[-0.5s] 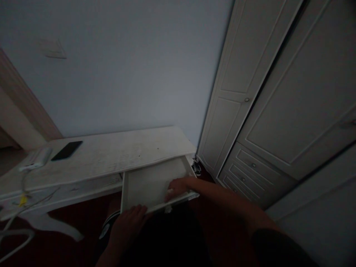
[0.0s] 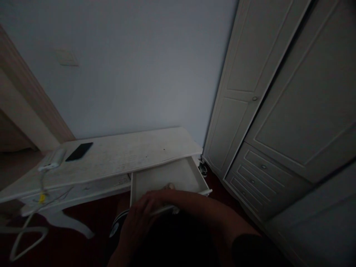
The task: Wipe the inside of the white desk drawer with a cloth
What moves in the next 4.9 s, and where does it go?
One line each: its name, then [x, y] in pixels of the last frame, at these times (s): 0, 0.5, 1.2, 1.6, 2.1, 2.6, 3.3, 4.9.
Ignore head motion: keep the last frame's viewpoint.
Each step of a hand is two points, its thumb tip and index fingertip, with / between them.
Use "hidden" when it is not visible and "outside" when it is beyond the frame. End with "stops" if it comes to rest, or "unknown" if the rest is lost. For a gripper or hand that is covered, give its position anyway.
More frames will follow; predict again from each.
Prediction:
beige patterned cloth: hidden hidden [169, 197] [180, 191] [185, 167] [189, 165] [190, 184] [142, 187]
left hand: [153, 213]/[155, 202] [158, 213]/[153, 208] [159, 213]/[153, 210] [159, 213]/[153, 209] [160, 212]/[154, 209] [159, 213]/[154, 209] [160, 212]/[154, 207] [160, 214]/[158, 209]

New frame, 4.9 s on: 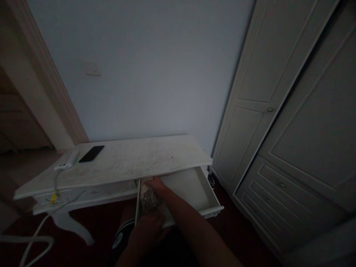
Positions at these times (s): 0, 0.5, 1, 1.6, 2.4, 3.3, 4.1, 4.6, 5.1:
beige patterned cloth: [149, 196] [145, 212] [167, 201] [190, 190] [185, 187] [157, 196] [163, 195] [150, 201] [174, 210]
left hand: [166, 228]/[164, 222] [166, 227]/[165, 220] [167, 227]/[161, 213] [167, 227]/[160, 223] [167, 226]/[161, 223] [166, 226]/[162, 222] [167, 226]/[163, 220] [168, 226]/[166, 219] [166, 226]/[163, 210]
right hand: [142, 182]/[143, 175] [148, 215]/[145, 216] unknown

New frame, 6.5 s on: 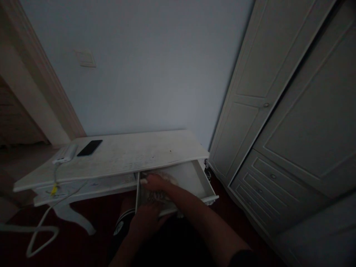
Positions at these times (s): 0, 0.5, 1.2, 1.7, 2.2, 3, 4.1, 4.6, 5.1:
beige patterned cloth: [157, 189] [177, 197] [190, 181] [172, 180] [164, 188] [187, 181] [161, 189] [187, 183] [160, 180]
right hand: [143, 190]/[144, 188] [174, 206]/[171, 203] [185, 181]/[181, 171] [157, 174]/[156, 167] [155, 204]/[152, 200] [178, 178]/[177, 167] [160, 206]/[157, 207] [184, 184]/[177, 179] [153, 184]/[149, 177]

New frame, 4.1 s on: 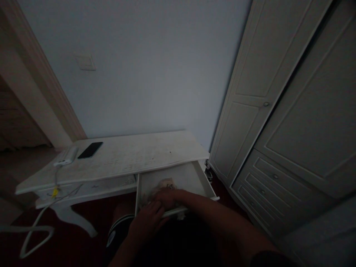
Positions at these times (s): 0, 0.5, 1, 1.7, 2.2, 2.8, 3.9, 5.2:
beige patterned cloth: [161, 190] [187, 183] [160, 181] [178, 189] [182, 182] [142, 201] [136, 208] hidden
white desk drawer: [174, 189] [172, 189] [173, 189] [172, 189] [172, 190] [173, 190] [172, 192] [175, 200]
left hand: [165, 216]/[163, 210] [165, 217]/[162, 212] [165, 217]/[163, 212] [165, 217]/[163, 211] [164, 216]/[161, 213] [142, 214]/[137, 206] [134, 202]/[132, 197] unknown
right hand: [160, 207]/[157, 208] [185, 185]/[178, 180] [153, 185]/[149, 178] [183, 198]/[172, 200] [172, 176]/[168, 167] [143, 210]/[139, 203] [175, 218]/[176, 208] [179, 235]/[186, 226]

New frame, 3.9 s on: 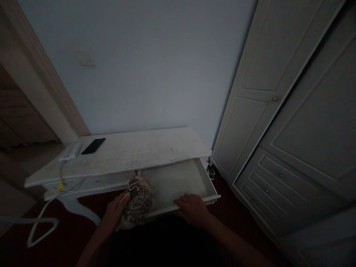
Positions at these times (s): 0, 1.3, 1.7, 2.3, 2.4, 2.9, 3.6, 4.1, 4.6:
beige patterned cloth: [137, 202] hidden hidden [123, 220] [132, 215] [175, 215] [197, 217] [196, 206] [174, 226]
white desk drawer: [173, 188] [176, 196] [176, 194] [176, 190] [175, 189] [172, 191] [171, 191] [171, 193] [174, 190]
right hand: [175, 214]/[176, 204] [179, 230]/[186, 222] [176, 225]/[185, 216] [173, 222]/[182, 213] [171, 219]/[180, 212] [175, 215]/[176, 214] [208, 211]/[208, 192] [183, 225]/[181, 197] [155, 222]/[161, 209]

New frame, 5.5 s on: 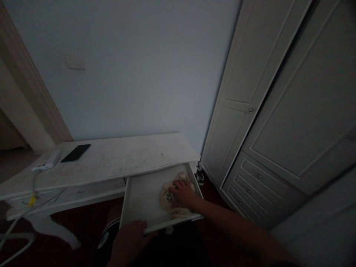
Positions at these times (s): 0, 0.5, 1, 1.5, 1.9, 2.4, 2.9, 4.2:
beige patterned cloth: [175, 196] [162, 186] [149, 202] [175, 196] [168, 179] [143, 193] [149, 203] [146, 199]
left hand: [154, 231]/[146, 230] [155, 230]/[147, 229] [154, 230]/[148, 228] [154, 231]/[147, 228] [153, 232]/[148, 227] [160, 225]/[154, 210] [207, 239]/[208, 213] [153, 232]/[151, 224]
right hand: [171, 208]/[168, 190] [156, 179]/[160, 170] [143, 215]/[134, 208] [171, 201]/[165, 189] [164, 174]/[169, 168] [133, 201]/[132, 186] [140, 218]/[135, 202] [137, 211]/[132, 196]

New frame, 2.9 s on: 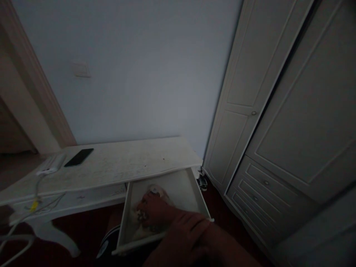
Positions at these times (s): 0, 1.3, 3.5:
left hand: [210, 252]/[211, 223] [154, 241]/[152, 233] [152, 242]/[151, 234]
right hand: [140, 226]/[136, 208] [137, 219]/[133, 202] unknown

